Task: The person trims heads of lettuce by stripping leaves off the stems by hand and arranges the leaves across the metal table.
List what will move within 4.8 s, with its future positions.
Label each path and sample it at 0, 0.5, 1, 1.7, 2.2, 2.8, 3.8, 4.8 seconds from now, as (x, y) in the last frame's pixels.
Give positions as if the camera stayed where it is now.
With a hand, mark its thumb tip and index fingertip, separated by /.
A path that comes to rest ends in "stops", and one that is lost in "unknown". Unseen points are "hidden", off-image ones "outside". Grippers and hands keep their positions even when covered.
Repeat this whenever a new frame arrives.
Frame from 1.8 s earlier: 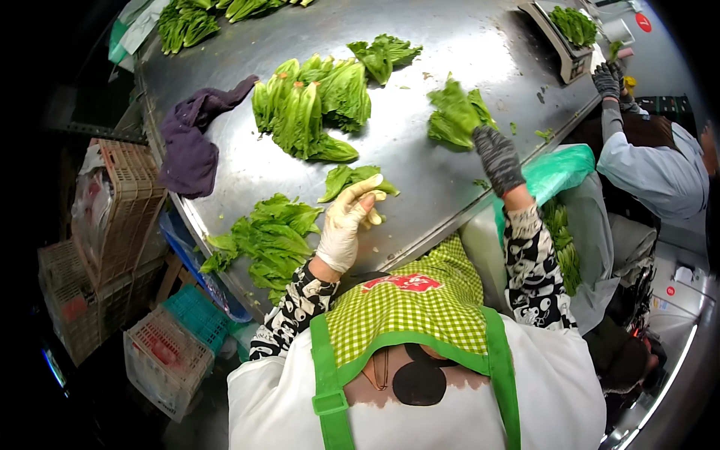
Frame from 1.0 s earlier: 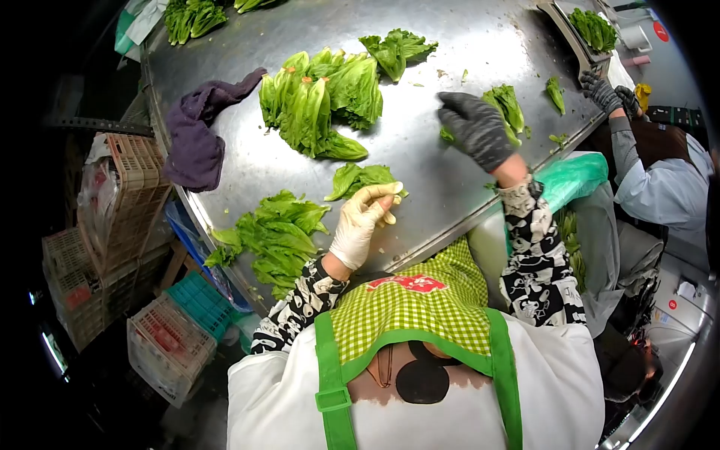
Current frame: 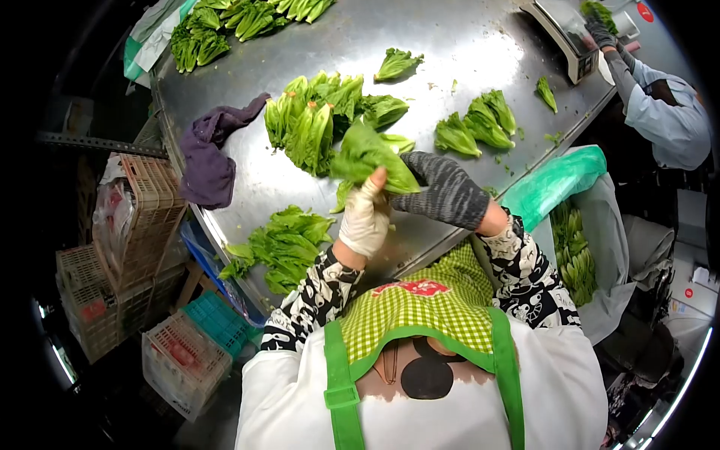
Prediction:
trimmed lettuce head: (456, 135) (456, 135) (456, 135) (456, 135) (456, 135) (456, 135) (488, 120) (523, 95)
pair of trimmed lettuce heads: (491, 118) (491, 118) (491, 118) (491, 118) (491, 118) (491, 118) (499, 114) (540, 85)
romaine lettuce head: (369, 157) (373, 169) (349, 187) (368, 175) (382, 183) (398, 153) (465, 116) (499, 89)
left hand: (375, 168)/(384, 159) (387, 182)/(389, 173) (370, 182)/(371, 184) (375, 188)/(389, 178) (404, 207)/(406, 187) (432, 169)/(430, 167) (490, 124)/(487, 122) (531, 110)/(517, 105)
right hand: (390, 202)/(391, 168) (417, 196)/(414, 189) (426, 192)/(426, 181) (406, 227)/(402, 215) (419, 222)/(416, 217) (521, 152)/(532, 137) (498, 116)/(493, 104) (547, 81)/(556, 71)

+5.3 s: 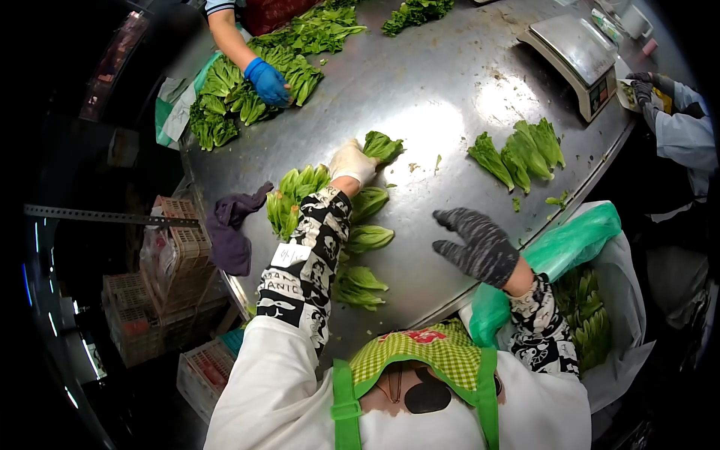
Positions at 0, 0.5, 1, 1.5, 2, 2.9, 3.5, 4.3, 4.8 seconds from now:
small lettuce head: (380, 147) (393, 186) (402, 198) (396, 205) (383, 208) (403, 214) (381, 210) (550, 112) (557, 136)
lettuce leaf: hidden hidden hidden (430, 190) (403, 276) (403, 276) (403, 276) (403, 276) (432, 262)
left hand: (377, 160)/(360, 149) (393, 190)/(406, 200) (410, 218)/(407, 218) (408, 226)/(407, 222) (394, 223)/(399, 225) (412, 228)/(410, 233) (388, 218)/(390, 220) (428, 252)/(436, 219) (422, 260)/(426, 253)
right hand: (438, 246)/(439, 216) (433, 228)/(428, 218) (421, 232)/(424, 223) (436, 217)/(435, 218) (410, 251)/(410, 231) (429, 239)/(424, 234) (423, 249)/(431, 237) (557, 139)/(560, 131) (565, 131)/(571, 129)

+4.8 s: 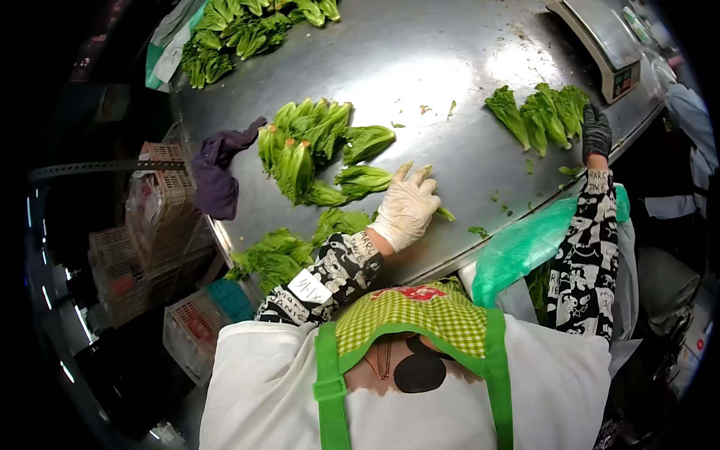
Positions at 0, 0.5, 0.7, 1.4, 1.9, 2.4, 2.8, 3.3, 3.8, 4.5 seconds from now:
small pale lettuce head: (362, 180) (362, 180) (362, 180) (362, 180) (362, 180) (362, 180) (362, 180) (362, 180) (362, 180) (310, 198)
pile of loose lettuce leaves: (274, 255) (274, 255) (271, 265) (279, 240) (223, 265) (223, 243) (223, 228) (223, 212) hidden hidden
few loose lettuce leaves: (340, 224) (304, 241) (282, 274) (252, 273) (183, 293) hidden hidden hidden hidden hidden
lettuce leaf: (442, 211) (336, 250) (312, 267) hidden hidden hidden hidden hidden hidden hidden
left hand: (427, 209)/(432, 202) (334, 253)/(331, 246) (328, 268)/(315, 243) (279, 263)/(253, 254) (223, 282)/(220, 281) (196, 261)/(187, 257) (186, 262)/(180, 258) (212, 235)/(204, 238) (214, 244)/(217, 240) (291, 215)/(309, 203)
right hand: (586, 105)/(591, 105) (401, 187)/(402, 164) (348, 239)/(342, 204) (291, 266)/(286, 252) (229, 309)/(214, 282) (231, 318)/(215, 304) (251, 292)/(237, 272) (298, 273)/(278, 250) (360, 180)/(366, 153) (326, 240)/(325, 211)

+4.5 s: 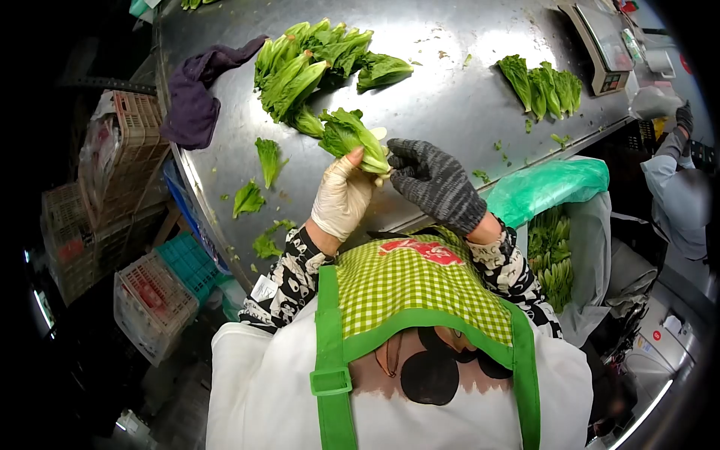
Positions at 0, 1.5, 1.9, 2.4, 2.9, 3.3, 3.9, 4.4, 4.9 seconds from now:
small pale lettuce head: (354, 139) (353, 149) (343, 162) (339, 155) (324, 144) (326, 146) (330, 138) (328, 152) (316, 150)
small leafy lettuce head: (382, 71) (382, 71) (382, 71) (382, 71) (382, 71) (377, 61) (357, 118) (360, 133) (343, 130)
narrow lettuce leaf: hidden hidden (400, 112) (374, 194) stops
curved lettuce leaf: hidden hidden hidden hidden hidden hidden hidden (390, 121) (374, 118)
left hand: (355, 148)/(370, 139) (368, 158)/(370, 157) (372, 161)/(371, 158) (351, 150)/(361, 149) (349, 146)/(356, 136) (360, 150)/(357, 141) (371, 145)/(368, 136) (367, 148)/(361, 140) (349, 137)/(351, 138)
right hand: (396, 177)/(393, 148) (388, 173)/(389, 169) (409, 144)/(398, 151) (378, 176)/(377, 153) (402, 126)/(400, 108) (398, 78)/(408, 70) (390, 144)/(386, 141) (385, 149)/(378, 154) (380, 162)/(385, 139)

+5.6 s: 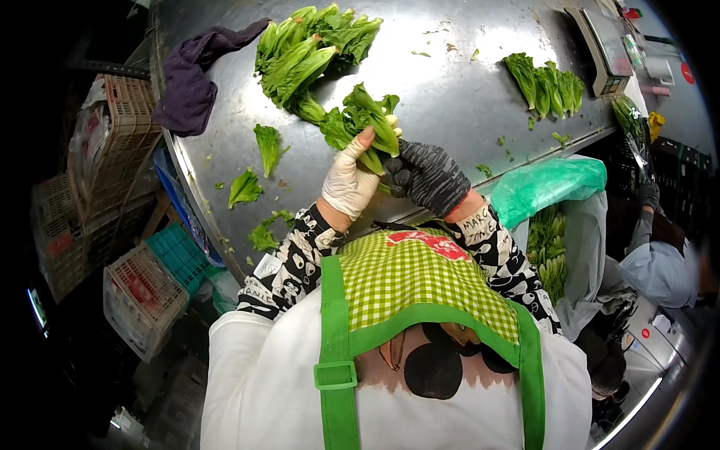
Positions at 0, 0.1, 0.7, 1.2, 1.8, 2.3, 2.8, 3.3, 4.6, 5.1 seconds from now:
small pale lettuce head: (340, 133) (339, 130) (323, 135) (383, 117) (600, 87) (577, 75) (584, 82) stops
small leafy lettuce head: (372, 117) (372, 116) (347, 130) (404, 119) (600, 79) (579, 71) (586, 77) stops
large romaine lettuce head: (304, 73) (304, 73) (304, 73) (304, 73) (304, 73) (302, 66) (338, 79) (371, 90) (363, 109) (385, 96)
lettuce leaf: hidden hidden (417, 106) (400, 120) (381, 137) stops
long lettuce leaf: hidden hidden hidden hidden hidden hidden hidden hidden (415, 93) (373, 167)
left hand: (367, 127)/(377, 117) (363, 127)/(368, 117) (354, 129)/(353, 126) (392, 128)/(394, 123) (375, 130)/(376, 119) (287, 93)/(262, 79) (324, 91)/(331, 68) (352, 117)/(320, 86) (388, 126)/(385, 113) (393, 119)/(393, 113)
right hand: (398, 155)/(388, 156) (400, 148)/(392, 151) (408, 141)/(409, 145) (386, 162)/(401, 115) (593, 96)/(611, 95) (556, 98)/(564, 84) (415, 118)/(424, 81) (414, 125)/(417, 96) (418, 136)/(414, 122) (414, 149)/(412, 126)

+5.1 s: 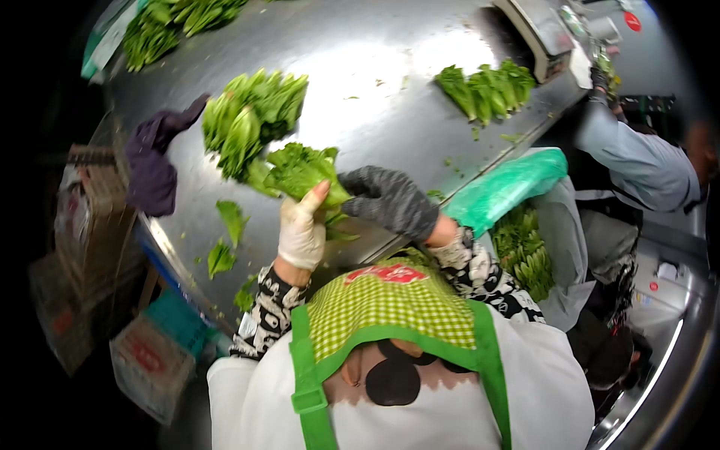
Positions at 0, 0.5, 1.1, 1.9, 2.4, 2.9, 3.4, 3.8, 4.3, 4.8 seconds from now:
large romaine lettuce head: (304, 172) (479, 69) (479, 83) (482, 90) stops
loose-leafed lettuce head: (260, 175) (260, 175) (256, 174) (297, 173) (304, 183) (295, 186) (307, 183) (232, 176) (232, 186) (242, 244)
large romaine lettuce head: (240, 141) (240, 141) (240, 141) (240, 141) (240, 141) (240, 141) (240, 141) (240, 141) (253, 142) (298, 154)
broad lettuce leaf: hidden hidden hidden hidden hidden hidden (317, 159) (322, 170) (312, 185) (312, 185)
left hand: (323, 183)/(323, 176) (313, 184)/(313, 172) (270, 182)/(249, 190) (301, 194)/(310, 172) (299, 189)/(311, 176) (325, 191)/(324, 181) (341, 188)/(341, 179) (263, 160)/(256, 152) (252, 160)/(236, 158) (271, 197)/(251, 196)
right hand: (348, 206)/(343, 183) (495, 94)/(496, 89) (469, 109)/(468, 101) (332, 189)/(326, 183) (335, 211)/(325, 192) (338, 203)/(335, 191) (341, 193)/(341, 174) (352, 161)/(350, 159) (341, 171)/(342, 153) (338, 172)/(340, 150)

